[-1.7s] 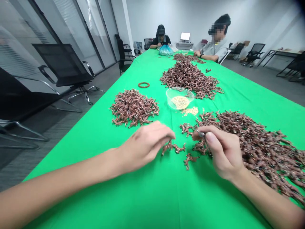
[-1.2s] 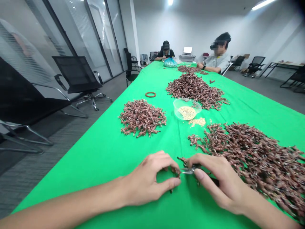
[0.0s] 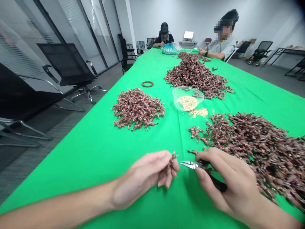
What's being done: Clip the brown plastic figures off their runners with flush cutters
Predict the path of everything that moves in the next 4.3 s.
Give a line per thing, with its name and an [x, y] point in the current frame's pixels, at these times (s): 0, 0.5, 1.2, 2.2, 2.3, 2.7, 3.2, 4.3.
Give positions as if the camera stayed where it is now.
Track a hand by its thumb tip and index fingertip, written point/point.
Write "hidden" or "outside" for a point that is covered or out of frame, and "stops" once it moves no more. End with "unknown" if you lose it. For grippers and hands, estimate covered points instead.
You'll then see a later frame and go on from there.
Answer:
flush cutters with black handles: [199, 166] [199, 175] [198, 178] [198, 174] [198, 174] [202, 167] [199, 169] [197, 172]
brown plastic figure: [173, 159] [176, 170] [175, 171] [174, 168] [173, 167] [168, 162] [176, 160] [174, 171]
left hand: [172, 156]/[178, 171] [185, 187]/[191, 177] [185, 186]/[185, 183] [185, 183]/[191, 171] [185, 182]/[191, 172] [182, 172]/[182, 161] [182, 169]/[182, 160] [186, 193]/[171, 168]
right hand: [198, 170]/[199, 166] [195, 182]/[200, 167] [193, 184]/[201, 173] [195, 174]/[192, 175] [194, 173]/[192, 175] [199, 165]/[198, 166] [194, 171]/[197, 161] [192, 173]/[192, 169]

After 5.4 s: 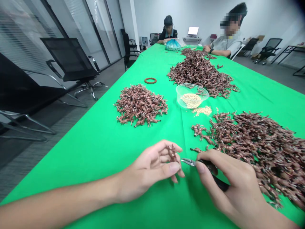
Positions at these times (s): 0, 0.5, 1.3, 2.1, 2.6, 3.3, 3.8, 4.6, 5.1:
flush cutters with black handles: [202, 166] [201, 166] [206, 157] [229, 145] [229, 147] [223, 154] [218, 157] [217, 159] [215, 159]
small heap of brown plastic figures: [141, 106] [141, 106] [141, 106] [141, 103] [142, 102] [141, 100] [141, 98] [140, 94] [139, 92]
left hand: [181, 165]/[183, 154] [182, 167]/[185, 159] [143, 85]/[144, 77] [169, 129]/[170, 123] [165, 125]/[165, 122] [163, 119]/[165, 114] [163, 127]/[173, 121] [161, 116]/[166, 113] [161, 111]/[166, 106]
right hand: [199, 165]/[198, 165] [197, 168]/[196, 166] [205, 159]/[203, 161] [228, 145]/[221, 149] [227, 149]/[221, 152] [221, 155]/[218, 156] [219, 158]/[216, 160] [215, 159]/[213, 160] [213, 161]/[211, 160]

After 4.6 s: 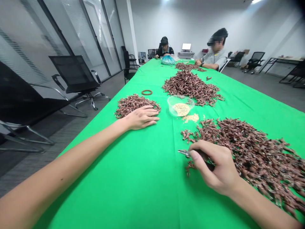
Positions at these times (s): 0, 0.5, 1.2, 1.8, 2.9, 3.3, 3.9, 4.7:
flush cutters with black handles: [193, 155] [192, 155] [187, 162] [188, 162] [187, 164] [185, 171] [186, 173] [186, 161]
brown plastic figure: hidden hidden hidden [184, 136] [184, 136] [184, 136] [184, 133] [162, 158]
left hand: [155, 124]/[160, 121] [155, 119]/[160, 115] [148, 124]/[119, 107] [152, 118]/[127, 100] [147, 116]/[126, 99] [153, 118]/[135, 94] [189, 138]/[185, 132] [170, 167]/[168, 156]
right hand: [191, 155]/[190, 156] [190, 156]/[189, 156] [185, 163]/[183, 161] [186, 165]/[184, 163] [184, 165]/[183, 163] [183, 173]/[182, 171] [184, 175]/[183, 173] [185, 162]/[183, 159]

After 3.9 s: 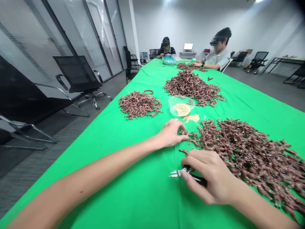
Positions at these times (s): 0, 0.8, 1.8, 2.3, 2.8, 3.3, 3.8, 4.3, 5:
flush cutters with black handles: [186, 172] [186, 160] [181, 161] [178, 162] [182, 163] [181, 165] [180, 166] [180, 164] [181, 161]
brown plastic figure: [185, 133] [163, 157] [162, 161] [159, 158] [159, 161] [159, 164] [159, 165] [157, 159] [156, 155]
left hand: [190, 139]/[186, 133] [170, 166]/[169, 155] [169, 172]/[169, 161] [168, 166]/[170, 158] [166, 166]/[167, 159] [166, 172]/[168, 164] [167, 174]/[168, 164] [165, 167]/[168, 160] [162, 157]/[167, 149]
right hand: [184, 174]/[183, 172] [185, 162]/[183, 158] [180, 162]/[179, 163] [176, 161]/[186, 178] [179, 165]/[181, 155] [176, 169]/[180, 159] [176, 168]/[180, 163] [179, 167]/[181, 159] [181, 163]/[181, 159]

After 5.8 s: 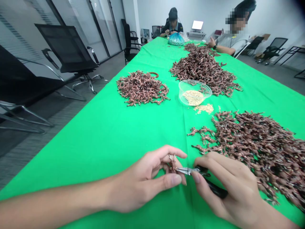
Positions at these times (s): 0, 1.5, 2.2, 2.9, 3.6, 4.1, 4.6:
flush cutters with black handles: [196, 172] [195, 172] [195, 174] [199, 175] [200, 180] [199, 175] [198, 171]
brown plastic figure: [173, 165] [171, 165] [172, 167] [175, 168] [176, 171] [176, 168] [173, 166]
left hand: [184, 178]/[188, 160] [183, 174]/[192, 160] [182, 178]/[190, 160] [185, 187]/[183, 160] [187, 190]/[184, 163] [188, 192]/[184, 157] [186, 186]/[180, 155]
right hand: [197, 173]/[197, 170] [194, 171]/[198, 179] [193, 171]/[204, 189] [199, 177]/[201, 167] [198, 180]/[202, 172] [197, 172]/[202, 183] [198, 170]/[195, 167]

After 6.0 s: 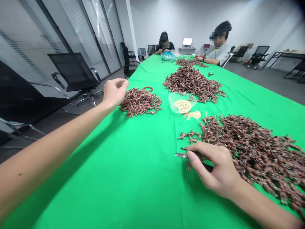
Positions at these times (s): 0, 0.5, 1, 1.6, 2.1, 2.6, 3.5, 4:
flush cutters with black handles: [192, 157] [207, 136] [207, 133] [189, 155] [184, 157] [184, 158] [184, 159] [183, 161]
brown plastic figure: [183, 135] [183, 135] [179, 134] [168, 154] [169, 161] [168, 159] [167, 162] [167, 164]
left hand: [127, 85]/[130, 85] [176, 138]/[175, 133] [180, 139]/[180, 134] [173, 161]/[173, 152] [172, 166]/[174, 158] [172, 165]/[175, 157] [170, 168]/[173, 158] [171, 169]/[173, 160]
right hand: [190, 156]/[187, 157] [209, 137]/[203, 139] [210, 134]/[205, 140] [188, 155]/[187, 151] [184, 158]/[183, 154] [182, 159]/[184, 160] [183, 162]/[184, 153] [181, 164]/[184, 156]

